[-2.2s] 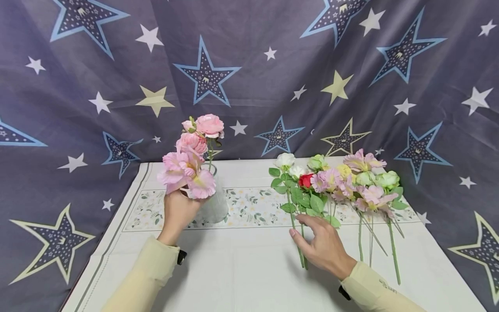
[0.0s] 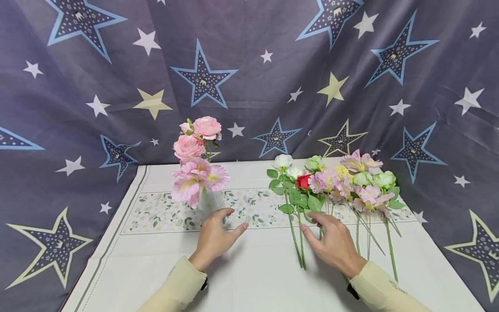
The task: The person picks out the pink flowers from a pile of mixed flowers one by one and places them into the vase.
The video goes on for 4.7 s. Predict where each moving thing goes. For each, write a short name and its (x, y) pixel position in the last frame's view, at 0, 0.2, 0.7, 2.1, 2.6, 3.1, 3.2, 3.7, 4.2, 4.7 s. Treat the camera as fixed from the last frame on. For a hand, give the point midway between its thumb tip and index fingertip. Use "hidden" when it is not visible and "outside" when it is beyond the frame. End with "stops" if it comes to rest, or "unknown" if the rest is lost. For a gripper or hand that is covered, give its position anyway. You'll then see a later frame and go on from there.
pink iris flower: (324, 181) (324, 181) (324, 181) (324, 181) (320, 181) (314, 171) (312, 169) (307, 163) (287, 168) (274, 172)
left hand: (235, 216) (237, 217) (240, 220) (239, 223) (240, 223) (240, 224) (240, 224) (241, 223) (244, 224) (248, 224)
right hand: (297, 218) (300, 217) (310, 212) (322, 217) (325, 215) (321, 204) (320, 203) (313, 204) (299, 210) (287, 215)

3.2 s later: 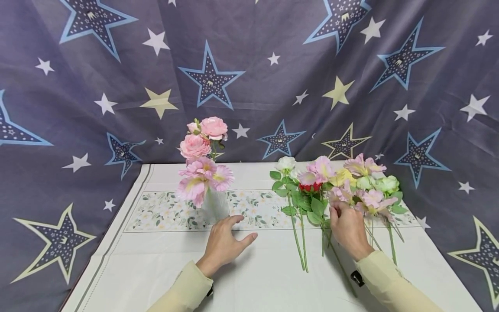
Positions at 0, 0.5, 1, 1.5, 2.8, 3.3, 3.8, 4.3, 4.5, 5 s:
pink iris flower: (317, 172) (312, 166) (292, 169) (279, 173) (261, 182) (260, 183) (262, 177) (261, 164) (257, 156) (241, 138)
left hand: (244, 224) (245, 224) (247, 224) (252, 225) (272, 218) (271, 216) (269, 210) (262, 195) (256, 187) (239, 166)
right hand: (323, 206) (317, 207) (303, 212) (291, 217) (273, 226) (272, 227) (275, 225) (279, 222) stops

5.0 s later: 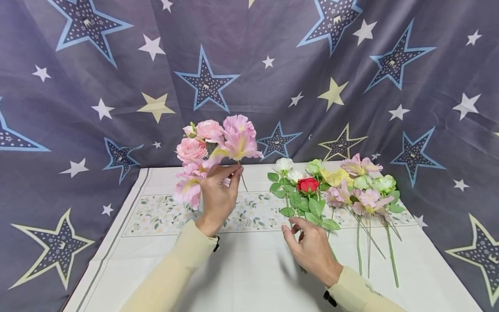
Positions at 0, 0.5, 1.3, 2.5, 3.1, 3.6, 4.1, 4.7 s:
pink iris flower: (236, 140) (210, 128) (198, 129) (217, 159) stops
left hand: (235, 168) (215, 156) (200, 152) (207, 177) (214, 188) (232, 201) (243, 211) (241, 218)
right hand: (278, 222) (278, 222) (279, 222) (280, 223) (280, 223) (284, 221) (289, 220) (298, 219)

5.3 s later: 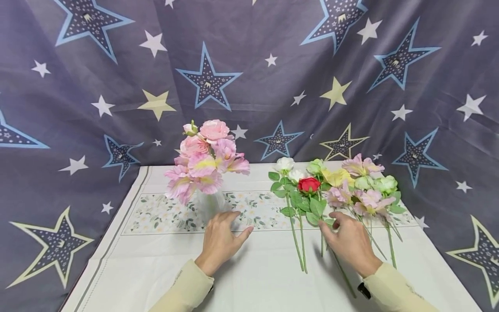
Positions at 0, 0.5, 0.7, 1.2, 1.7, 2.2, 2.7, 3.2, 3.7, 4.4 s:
pink iris flower: (373, 202) (373, 202) (373, 202) (373, 202) (373, 202) (372, 202) (366, 188) (355, 174) (342, 173) (318, 174)
right hand: (317, 218) (339, 216) (346, 218) (362, 229) (365, 240) (365, 243) (366, 232) (352, 219) (339, 218) (319, 220)

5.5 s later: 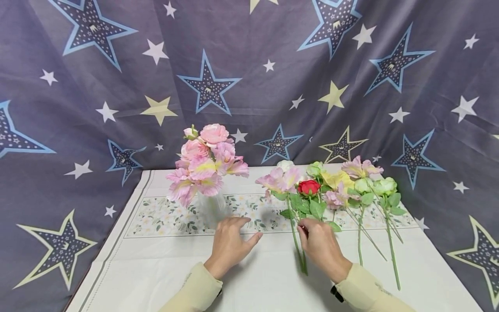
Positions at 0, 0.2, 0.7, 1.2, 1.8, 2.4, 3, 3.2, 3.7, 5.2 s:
pink iris flower: (281, 180) (276, 182) (265, 186) (259, 190) (257, 194) (261, 192) (254, 187) (241, 181) (211, 166) (207, 161)
left hand: (250, 225) (253, 226) (264, 226) (269, 219) (269, 219) (268, 215) (247, 198) (237, 192) (212, 178) (198, 177)
right hand: (291, 226) (288, 228) (281, 231) (276, 234) (274, 237) (274, 235) (276, 232) (276, 231) stops

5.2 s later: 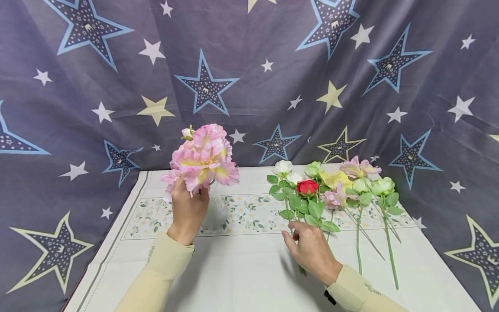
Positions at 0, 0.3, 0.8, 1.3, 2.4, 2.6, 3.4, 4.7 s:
left hand: (196, 178) (196, 180) (200, 183) (203, 185) (223, 203) (228, 207) (237, 217) (239, 225)
right hand: (278, 230) (278, 230) (278, 231) (280, 231) (283, 227) (284, 227) (293, 225) (325, 215)

